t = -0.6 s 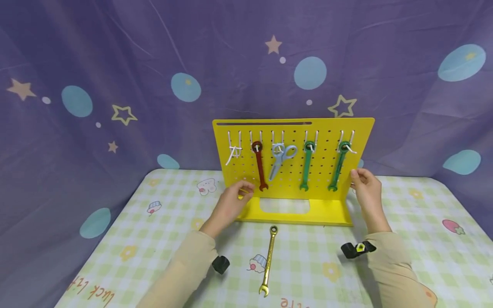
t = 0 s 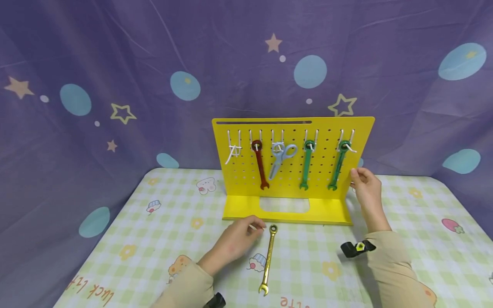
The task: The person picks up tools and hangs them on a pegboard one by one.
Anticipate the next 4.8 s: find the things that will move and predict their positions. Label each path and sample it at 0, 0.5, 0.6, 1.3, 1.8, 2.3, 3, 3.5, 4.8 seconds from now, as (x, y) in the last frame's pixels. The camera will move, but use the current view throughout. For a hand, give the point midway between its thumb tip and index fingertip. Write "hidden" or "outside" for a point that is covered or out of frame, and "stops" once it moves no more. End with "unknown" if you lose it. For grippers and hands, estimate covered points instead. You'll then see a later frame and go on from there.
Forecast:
gold wrench: (269, 258) (269, 258) (269, 259) (259, 249) (255, 250) (247, 234) (233, 204) (221, 191) (225, 178)
left hand: (259, 229) (266, 247) (267, 249) (260, 245) (256, 247) (249, 231) (232, 198) (220, 185) (223, 172)

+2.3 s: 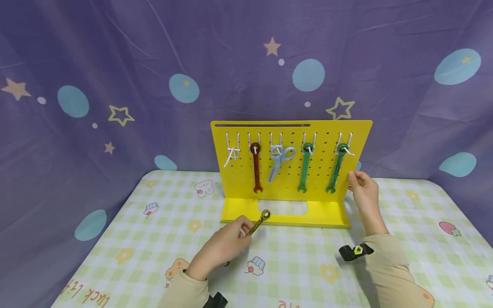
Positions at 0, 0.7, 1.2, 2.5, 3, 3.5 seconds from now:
gold wrench: (246, 237) (232, 207) (220, 193) (223, 180) (228, 177) (233, 176)
left hand: (247, 233) (231, 201) (218, 187) (221, 174) (226, 172) (228, 180)

